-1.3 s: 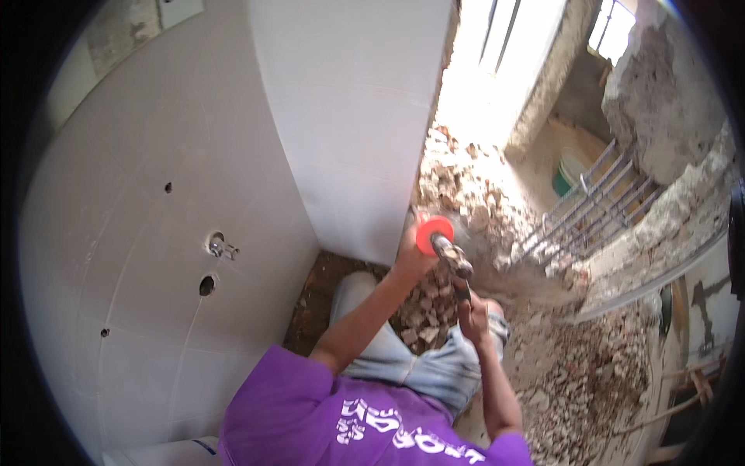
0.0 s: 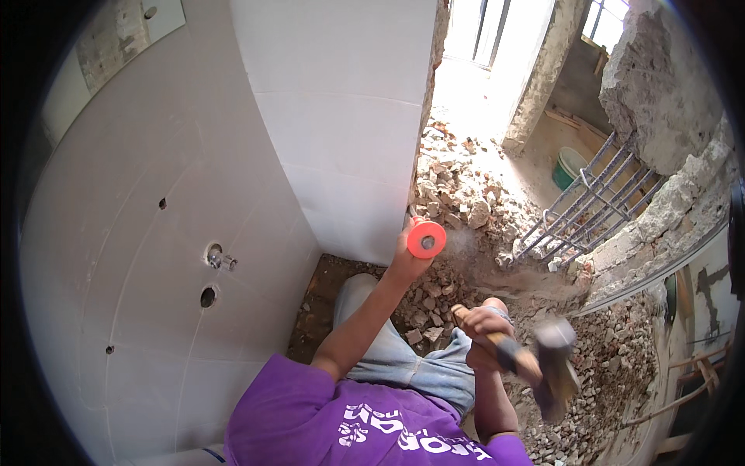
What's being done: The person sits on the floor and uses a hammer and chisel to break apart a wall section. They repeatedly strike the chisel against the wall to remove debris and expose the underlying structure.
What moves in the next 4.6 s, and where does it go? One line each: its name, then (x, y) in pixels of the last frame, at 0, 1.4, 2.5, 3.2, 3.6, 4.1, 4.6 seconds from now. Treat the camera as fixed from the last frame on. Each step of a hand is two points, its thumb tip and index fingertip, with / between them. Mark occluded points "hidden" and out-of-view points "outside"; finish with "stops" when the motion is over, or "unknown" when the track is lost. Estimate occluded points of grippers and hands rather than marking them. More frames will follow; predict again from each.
chisel with orange hand guard: (425, 238) (443, 257) (443, 236) (436, 238) (427, 240) (425, 238) (421, 236)
wooden-handled ball-peen hammer: (514, 355) (523, 344) (459, 294) (516, 329) (450, 295) (439, 290) (432, 290)
left hand: (438, 239)/(436, 231) (436, 233)/(443, 241) (434, 215)/(439, 222) (423, 213)/(434, 220) stops
right hand: (486, 353)/(476, 331) (523, 364)/(497, 338) (457, 307)/(442, 319) (494, 338)/(479, 327) (452, 311)/(442, 320) (441, 306)/(441, 310) (434, 310)/(439, 311)

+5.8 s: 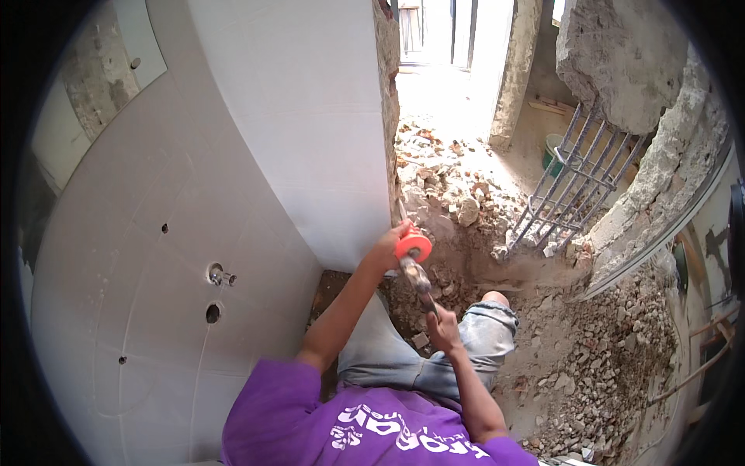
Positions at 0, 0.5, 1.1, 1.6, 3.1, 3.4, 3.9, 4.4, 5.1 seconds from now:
chisel with orange hand guard: (412, 243) (432, 248) (433, 232) (428, 232) (422, 234) (417, 237) (416, 246) (427, 224) (432, 227)
wooden-handled ball-peen hammer: (424, 294) (493, 311) (476, 288) (614, 351) (445, 289) (549, 356) (479, 303) (619, 338) (635, 332)
left hand: (408, 220)/(414, 226) (424, 228)/(428, 231) (424, 213)/(436, 217) (415, 214)/(425, 217) (415, 212)/(425, 218) (406, 217)/(414, 222) (407, 222)/(413, 227) (410, 209)/(421, 209) (414, 211)/(428, 214)
right hand: (428, 313)/(432, 317) (497, 331)/(474, 322) (454, 306)/(456, 306) (609, 384)/(605, 323) (448, 302)/(440, 312) (545, 363)/(525, 336) (473, 322)/(460, 314) (622, 382)/(606, 321) (647, 385)/(658, 323)

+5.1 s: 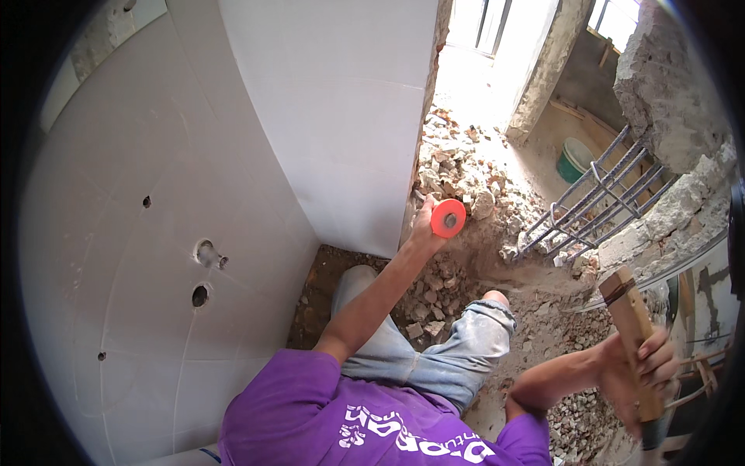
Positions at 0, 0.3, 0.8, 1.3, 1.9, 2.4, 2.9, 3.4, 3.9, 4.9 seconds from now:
chisel with orange hand guard: (445, 217) (446, 212) (444, 213) (442, 219) (440, 218) (427, 223) (439, 232) (434, 225) (451, 212) (407, 318)
wooden-handled ball-peen hammer: (641, 373) (473, 274) (468, 268) (603, 356) (580, 372) (498, 318) (454, 309) (468, 318) (468, 317) (469, 323)
left hand: (427, 196)/(443, 201) (431, 192)/(447, 197) (431, 195)/(446, 198) (427, 200)/(443, 204) (426, 200)/(439, 203) (420, 202)/(426, 205) (436, 212)/(444, 216) (427, 205)/(436, 213) (448, 197)/(451, 200) (407, 304)/(416, 309)
right hand: (639, 424)/(664, 371) (460, 294)/(455, 285) (461, 294)/(463, 273) (587, 400)/(601, 339) (559, 388)/(550, 332) (498, 339)/(463, 312) (452, 327)/(435, 333) (472, 328)/(444, 332) stops

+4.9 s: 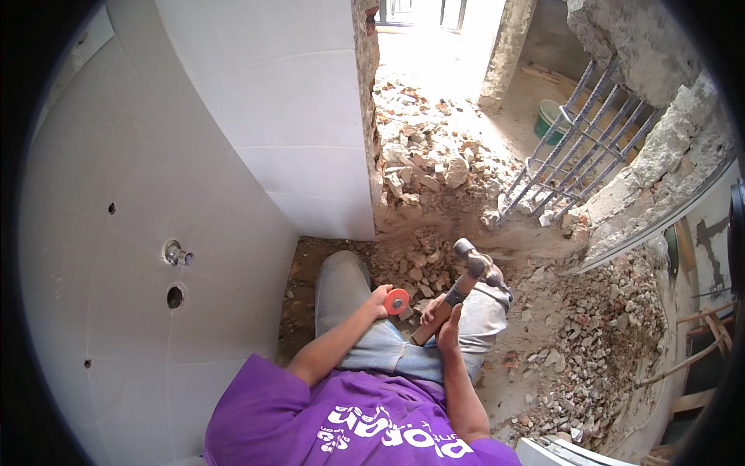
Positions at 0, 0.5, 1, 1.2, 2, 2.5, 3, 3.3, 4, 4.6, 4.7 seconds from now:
chisel with orange hand guard: (396, 301) (395, 300) (392, 299) (405, 281) (413, 287) (434, 316) stops
wooden-handled ball-peen hammer: (455, 296) (457, 293) (456, 295) (457, 296) (450, 283) (458, 282) stops
left hand: (393, 286)/(403, 289) (394, 288)/(402, 290) (394, 288)/(399, 289) (408, 266)/(408, 269) (418, 275)/(421, 272) (451, 316)/(468, 294) (497, 266)/(523, 229) (496, 260)/(520, 223) (495, 245)/(516, 207) (492, 233)/(512, 195) (488, 237)/(507, 198)
right hand: (464, 303)/(436, 309) (456, 303)/(435, 310) (451, 305)/(431, 310) (455, 304)/(435, 309) (428, 296)/(428, 297) (432, 302)/(428, 304) stops

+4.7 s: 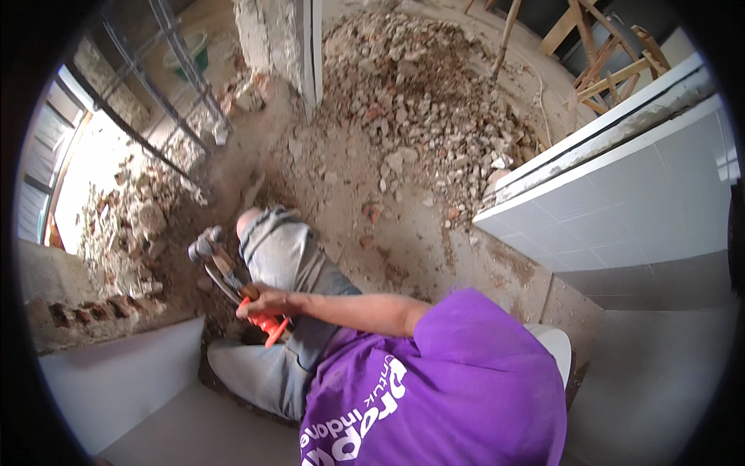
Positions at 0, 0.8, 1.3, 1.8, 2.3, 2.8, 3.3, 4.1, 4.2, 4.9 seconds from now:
chisel with orange hand guard: (262, 320) (264, 319) (264, 322) (237, 352) (259, 347) (232, 345) (189, 351) (183, 324) (184, 327) (185, 341)
wooden-handled ball-peen hammer: (233, 277) (232, 279) (236, 281) (248, 274) (250, 270) (245, 275) (257, 299) (250, 288) (250, 288) (262, 287)
left hand: (105, 383)/(77, 349) (258, 326)/(256, 321) (268, 323)/(256, 318) (238, 347)/(236, 338) (243, 341)/(247, 340) (213, 346)/(219, 335) (165, 344)/(172, 336) (162, 326)/(170, 317) (163, 329)/(170, 319) (162, 336)/(167, 331)
right hand: (241, 315)/(252, 315) (243, 315)/(252, 314) (242, 309)/(251, 313) (249, 298)/(254, 297) (252, 296)/(256, 293) (247, 280)/(255, 294) (270, 319)/(262, 315) (259, 292)/(256, 301) (260, 292)/(255, 301) (272, 298)/(263, 305)

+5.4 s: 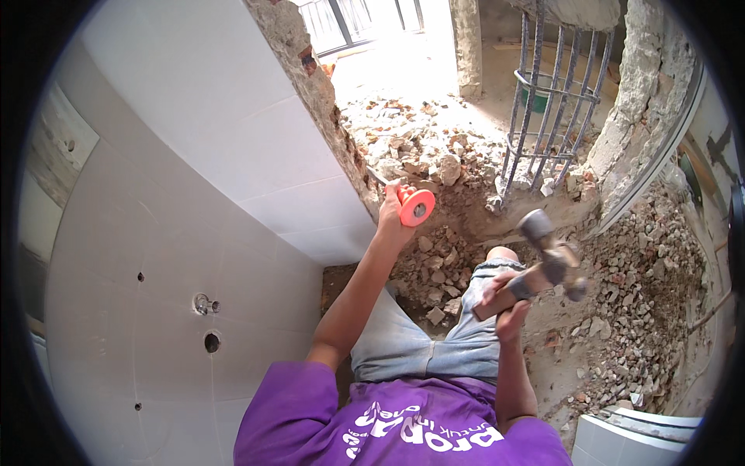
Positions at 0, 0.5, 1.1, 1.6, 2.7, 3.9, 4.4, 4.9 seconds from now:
chisel with orange hand guard: (410, 203) (405, 187) (403, 186) (400, 190) (404, 200) (395, 189) (394, 182) (430, 211)
wooden-handled ball-peen hammer: (521, 287) (551, 276) (593, 294) (600, 283) (492, 241) (427, 251) (427, 227) (525, 258)
left hand: (395, 180)/(401, 187) (385, 170)/(398, 171) (385, 169)/(396, 173) (382, 173)/(393, 176) (391, 176)/(396, 186) (383, 168)/(393, 173) (377, 162)/(388, 162) (419, 193)/(428, 199)
right hand: (532, 306)/(499, 278) (548, 293)/(520, 265) (585, 311)/(560, 264) (591, 311)/(554, 257) (498, 257)/(479, 273) (431, 265)/(429, 271) (435, 259)/(433, 262) (536, 274)/(497, 263)

